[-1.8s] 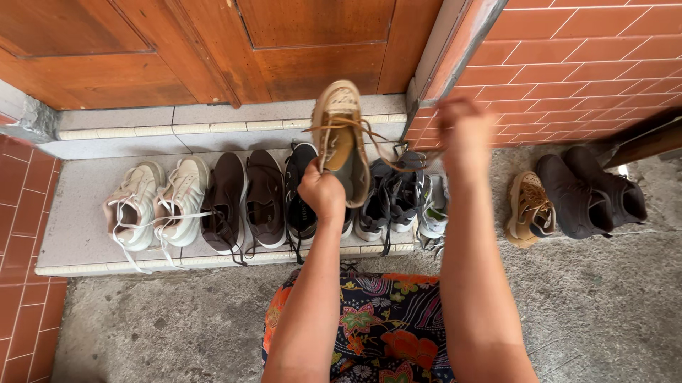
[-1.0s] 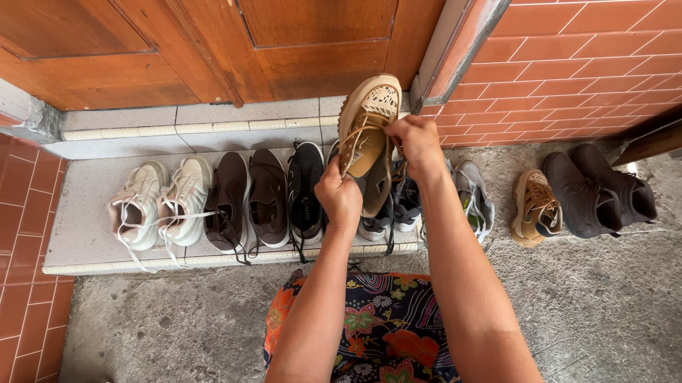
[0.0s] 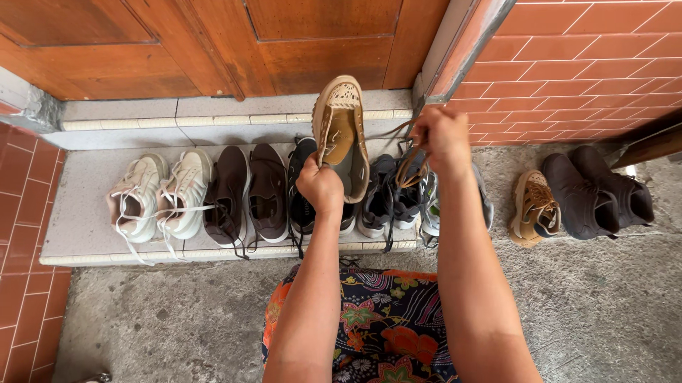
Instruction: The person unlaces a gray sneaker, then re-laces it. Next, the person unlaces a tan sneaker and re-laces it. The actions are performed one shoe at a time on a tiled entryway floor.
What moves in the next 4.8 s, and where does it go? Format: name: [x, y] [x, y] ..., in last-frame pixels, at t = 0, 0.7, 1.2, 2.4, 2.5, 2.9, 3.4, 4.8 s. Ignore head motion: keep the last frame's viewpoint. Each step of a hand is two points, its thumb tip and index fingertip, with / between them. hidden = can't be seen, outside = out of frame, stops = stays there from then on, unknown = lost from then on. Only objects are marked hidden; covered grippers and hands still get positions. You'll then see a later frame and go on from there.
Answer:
tan sneaker with cream toe: [341, 138] [349, 137] [475, 147] [558, 192] [554, 190] outside stops
tan shoelace: [409, 157] [384, 192] [424, 206] hidden hidden [526, 244] [546, 158] [476, 240]
gray sneaker with green insole: [483, 202] [483, 202] [483, 202] [477, 214] [474, 212] [493, 202] [579, 176] [579, 176]
left hand: [322, 162]/[323, 150] [333, 160]/[332, 155] [409, 188]/[401, 193] [470, 242]/[458, 238] [469, 242]/[458, 236] [485, 236]/[475, 228] [603, 175]/[599, 191] [481, 195]/[472, 205]
right hand: [427, 115]/[421, 121] [370, 149]/[375, 147] [441, 165]/[441, 155] [508, 222]/[513, 222] [504, 223]/[508, 223] [573, 206]/[571, 206] [604, 183]/[610, 160] [504, 235]/[507, 236]

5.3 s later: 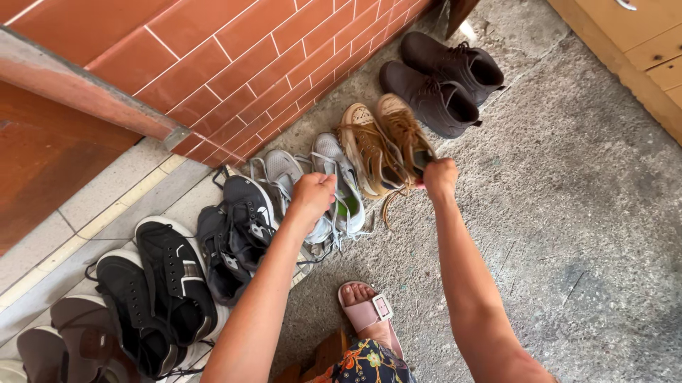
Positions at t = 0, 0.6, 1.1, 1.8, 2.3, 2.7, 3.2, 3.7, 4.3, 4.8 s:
tan sneaker with cream toe: [406, 136] [371, 135] [376, 152] [333, 163] [222, 223] [110, 274] [113, 272] [102, 263] [102, 272] [92, 286]
left hand: [334, 177]/[335, 184] [382, 187]/[344, 151] [351, 190]/[341, 164] [317, 196]/[301, 185] [212, 262]/[194, 253] [113, 317]/[90, 318] [119, 316]/[92, 316] [125, 312]/[109, 311] [106, 324]/[83, 323] [113, 326]/[102, 322]
right hand: [434, 167]/[428, 167] [396, 206]/[388, 196] [375, 161]/[375, 164] [331, 186]/[328, 186] [226, 227]/[222, 237] [120, 215]/[117, 190] [49, 333]/[38, 334] [129, 304]/[120, 298] [97, 268]/[99, 266] [114, 337]/[95, 327]

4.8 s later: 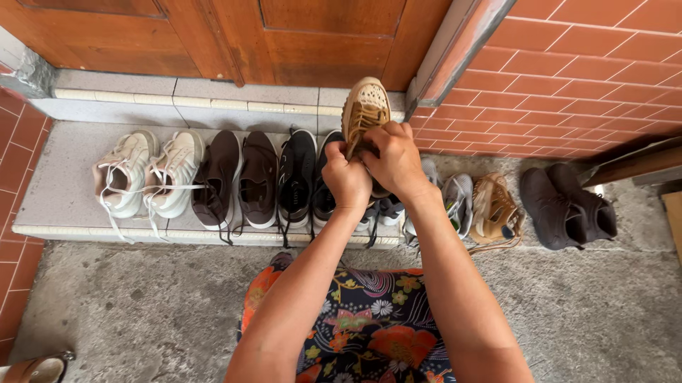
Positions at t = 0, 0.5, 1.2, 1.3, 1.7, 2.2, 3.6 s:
tan sneaker with cream toe: [367, 126] [380, 143] [373, 133] [379, 132] [378, 130] [372, 141] [358, 123]
left hand: [353, 153]/[348, 146] [356, 163]/[355, 156] [352, 147]/[354, 135] [353, 147]/[356, 135] [356, 146]/[360, 133] [355, 147]/[361, 139] [344, 139]/[341, 133]
right hand: [367, 154]/[368, 141] [370, 159]/[368, 151] [375, 141]/[377, 138] [370, 143]/[375, 142] [396, 116]/[392, 125] [399, 119]/[390, 120] [391, 136]/[388, 132]

